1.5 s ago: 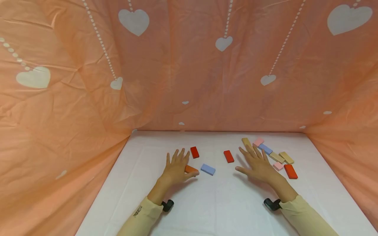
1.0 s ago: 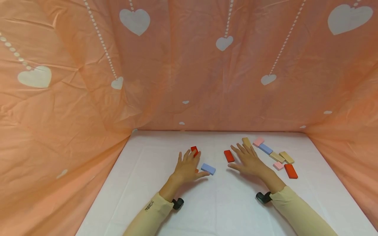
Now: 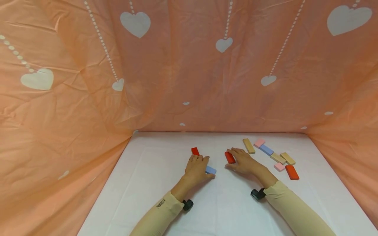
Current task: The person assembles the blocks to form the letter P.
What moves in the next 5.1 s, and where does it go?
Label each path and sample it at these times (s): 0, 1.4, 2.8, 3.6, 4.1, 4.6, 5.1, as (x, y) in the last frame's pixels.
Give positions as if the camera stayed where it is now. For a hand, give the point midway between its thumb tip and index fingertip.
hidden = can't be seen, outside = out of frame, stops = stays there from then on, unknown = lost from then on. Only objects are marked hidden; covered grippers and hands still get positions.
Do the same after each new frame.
red rectangular block: (230, 157) (229, 172) (218, 198) stops
light blue rectangular block: (210, 170) (209, 169) (215, 181) stops
left hand: (209, 167) (209, 169) (214, 181) (212, 181) (212, 181) (210, 179) (197, 170)
right hand: (225, 159) (227, 173) (216, 200) (217, 200) (217, 200) (217, 196) (215, 191)

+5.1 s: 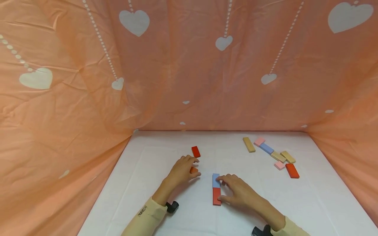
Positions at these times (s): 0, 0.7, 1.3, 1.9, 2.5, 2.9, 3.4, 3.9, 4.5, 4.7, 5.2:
orange rectangular block: (193, 170) (192, 169) (193, 169) (193, 168) (203, 167) (210, 166) (215, 167) stops
left hand: (197, 169) (190, 169) (192, 170) (191, 171) (201, 168) (208, 168) (212, 168) (213, 168) (213, 169) (213, 169) (210, 165)

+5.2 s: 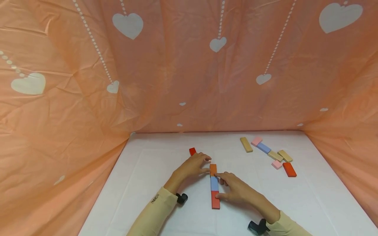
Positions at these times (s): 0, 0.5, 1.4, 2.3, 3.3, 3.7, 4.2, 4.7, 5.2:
red rectangular block: (193, 152) (193, 152) (193, 153) (206, 156) (212, 158) stops
left hand: (208, 166) (197, 156) (191, 154) (203, 158) (210, 160) (210, 160) (210, 160) (208, 159) (209, 169)
right hand: (213, 186) (213, 186) (213, 187) (213, 187) (213, 188) (213, 188) (213, 187) (213, 185) (220, 176)

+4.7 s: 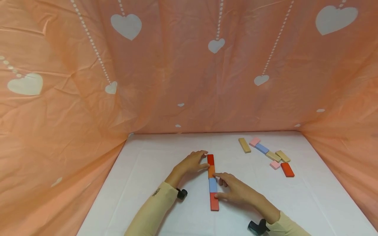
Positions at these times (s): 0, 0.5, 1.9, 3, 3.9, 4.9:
long natural wood block: (245, 146) (245, 146) (244, 145) (239, 146) (240, 145) (226, 146)
left hand: (207, 160) (207, 170) (210, 176) stops
right hand: (212, 186) (219, 177) (236, 146) (237, 145) (238, 146) (224, 147)

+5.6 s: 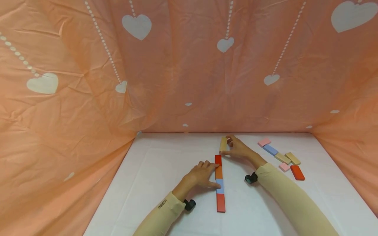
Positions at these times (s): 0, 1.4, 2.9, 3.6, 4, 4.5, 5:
right hand: (221, 146) (216, 149) (234, 144) (251, 140) (256, 140) (257, 143) (256, 144)

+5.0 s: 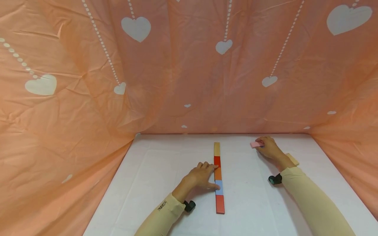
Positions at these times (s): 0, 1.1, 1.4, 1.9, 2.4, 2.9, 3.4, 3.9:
pink rectangular block: (256, 144) (231, 145) (228, 145) stops
right hand: (254, 145) (229, 146) (226, 146) (224, 146) (223, 145) (223, 145) (229, 143) (245, 146)

